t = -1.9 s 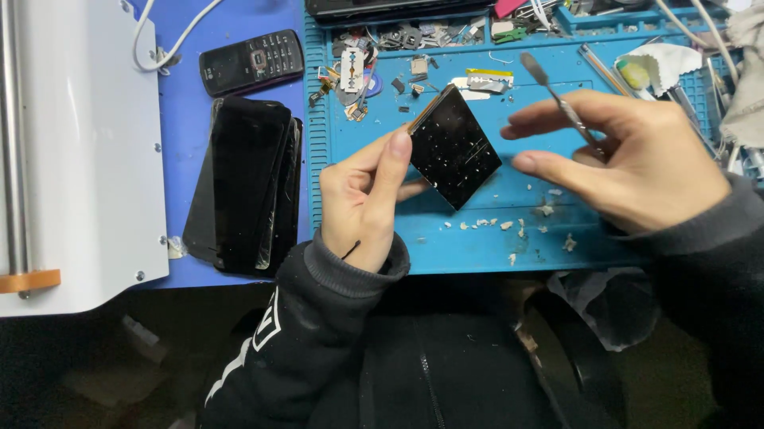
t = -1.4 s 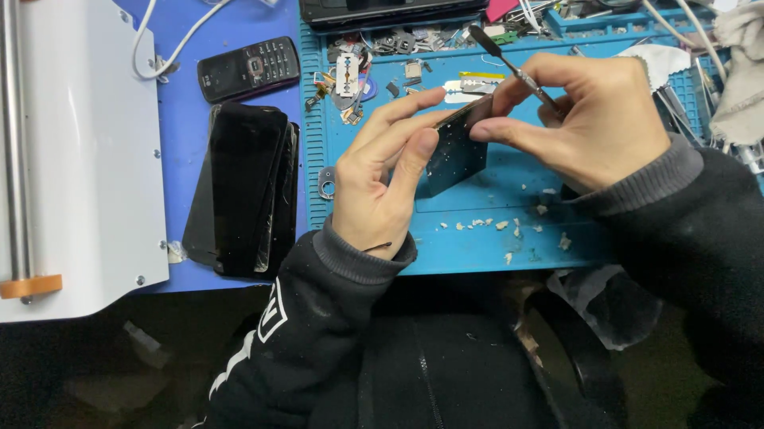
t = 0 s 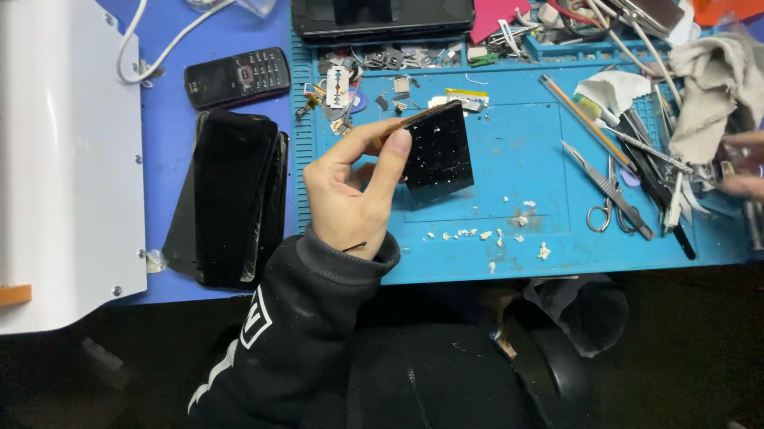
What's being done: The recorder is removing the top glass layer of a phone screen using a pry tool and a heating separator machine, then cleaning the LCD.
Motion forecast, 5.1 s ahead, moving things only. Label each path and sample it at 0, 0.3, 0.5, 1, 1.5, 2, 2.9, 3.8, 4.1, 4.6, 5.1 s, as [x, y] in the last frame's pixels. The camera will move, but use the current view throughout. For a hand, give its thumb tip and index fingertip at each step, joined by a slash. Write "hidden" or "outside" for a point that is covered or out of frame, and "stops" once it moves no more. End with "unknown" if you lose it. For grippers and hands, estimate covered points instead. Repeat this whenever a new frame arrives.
black phone LCD panel: [434, 148] [431, 145] [420, 149] [432, 149] [432, 153] [427, 154] [428, 151] [432, 154] [429, 148] [430, 168] [451, 131]
left hand: [405, 141]/[409, 124] [412, 138]/[417, 121] [401, 135]/[413, 120] [415, 144]/[419, 124] [433, 177]/[416, 127] [423, 159]/[413, 129] [437, 190]/[415, 122] [427, 150]/[418, 132] [442, 180]/[419, 131] [444, 174]/[430, 147] [422, 140]/[418, 122]

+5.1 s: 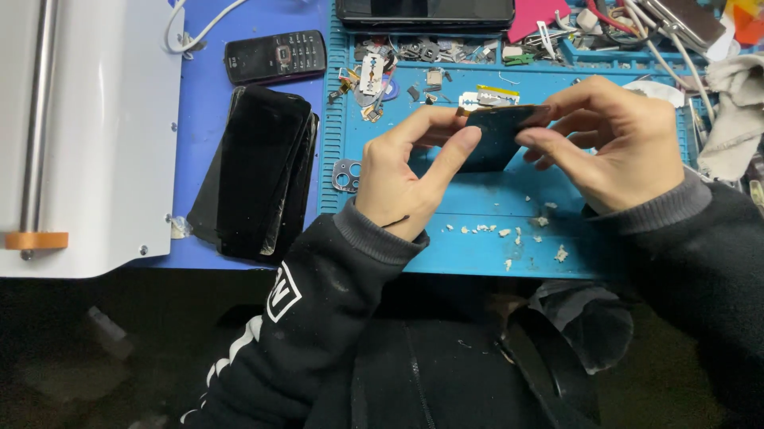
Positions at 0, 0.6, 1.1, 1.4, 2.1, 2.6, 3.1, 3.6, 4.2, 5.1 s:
black phone LCD panel: [499, 136] [500, 136] [495, 132] [505, 135] [504, 139] [499, 139] [511, 145] [513, 141] [522, 151] [515, 152]
left hand: [474, 139]/[469, 123] [470, 171]/[468, 128] [460, 165]/[467, 127] [477, 155]/[474, 134] [472, 150]/[461, 106] [463, 183]/[470, 94] [469, 151]/[451, 84] [469, 163]/[461, 84] [476, 180]/[475, 84] [489, 176]/[467, 73]
right hand: [530, 139]/[544, 119] [490, 155]/[504, 126] [490, 144]/[510, 108] [482, 168]/[519, 118] [483, 179]/[491, 133] [494, 150]/[519, 93] [484, 176]/[529, 58] [495, 166]/[509, 99] [504, 175]/[571, 26] [507, 200]/[558, 70]

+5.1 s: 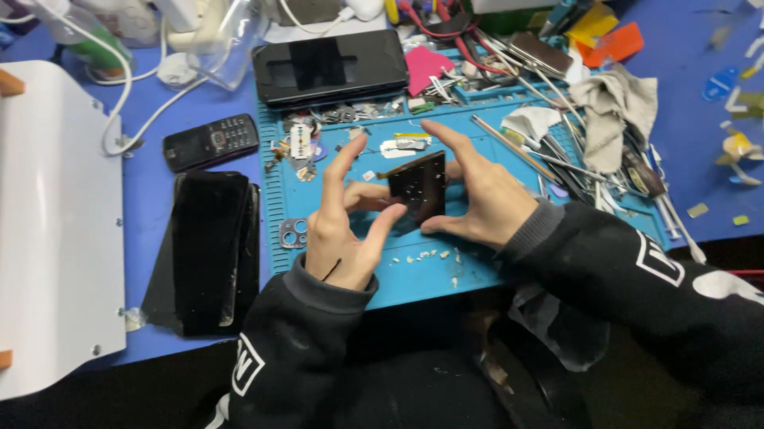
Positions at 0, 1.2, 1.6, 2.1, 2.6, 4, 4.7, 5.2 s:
black phone LCD panel: [418, 191] [298, 202] [272, 210] [280, 216] [343, 232] [401, 217] [426, 205] [414, 221]
grey cleaning cloth: [611, 113] [538, 205] [380, 232] [676, 388] hidden [698, 163] [600, 151] [600, 151]
left hand: [404, 214]/[358, 139] [275, 222]/[277, 159] [187, 232]/[221, 155] [215, 225]/[250, 162] [300, 232]/[307, 163] [399, 231]/[364, 157] [393, 223]/[376, 169] [391, 229]/[390, 215]
right hand: [427, 231]/[430, 121] [488, 203]/[454, 187] [400, 258]/[367, 229] [645, 339]/[606, 339] [568, 225]/[516, 197] [541, 231]/[532, 208] [438, 225]/[445, 211] [437, 236]/[439, 213]

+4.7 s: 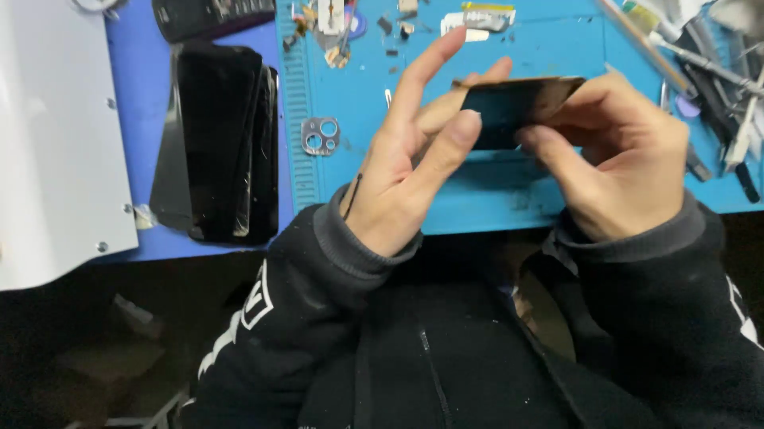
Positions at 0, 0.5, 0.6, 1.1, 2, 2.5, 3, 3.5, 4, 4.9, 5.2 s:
black phone LCD panel: [513, 112] [486, 136] [490, 137] [502, 147] [501, 149] [501, 147] [505, 149] [502, 137] stops
left hand: [469, 131]/[453, 51] [457, 142]/[457, 124] [458, 142]/[457, 126] [477, 174]/[476, 141] [483, 154]/[472, 146] [495, 195]/[475, 154] [477, 192]/[461, 157] [472, 172]/[458, 150] [477, 153]/[463, 143] [488, 118]/[479, 101] [494, 153]/[482, 102]
right hand: [520, 143]/[534, 124] [511, 158]/[519, 129] [518, 164]/[524, 131] [516, 150]/[529, 126] [485, 183]/[522, 141] [499, 172]/[510, 135] [488, 166]/[501, 131] [490, 164]/[503, 117] [471, 189]/[497, 113] [481, 165]/[501, 113] [509, 122]/[533, 102]

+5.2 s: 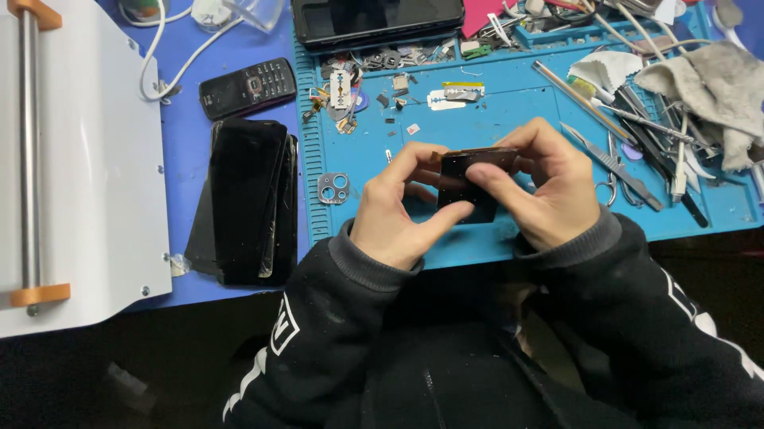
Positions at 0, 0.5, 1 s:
left hand: [469, 202]/[455, 160] [471, 183]/[459, 156] [472, 160]/[464, 153]
right hand: [480, 174]/[498, 157] [482, 174]/[492, 157] [472, 199]/[481, 167]

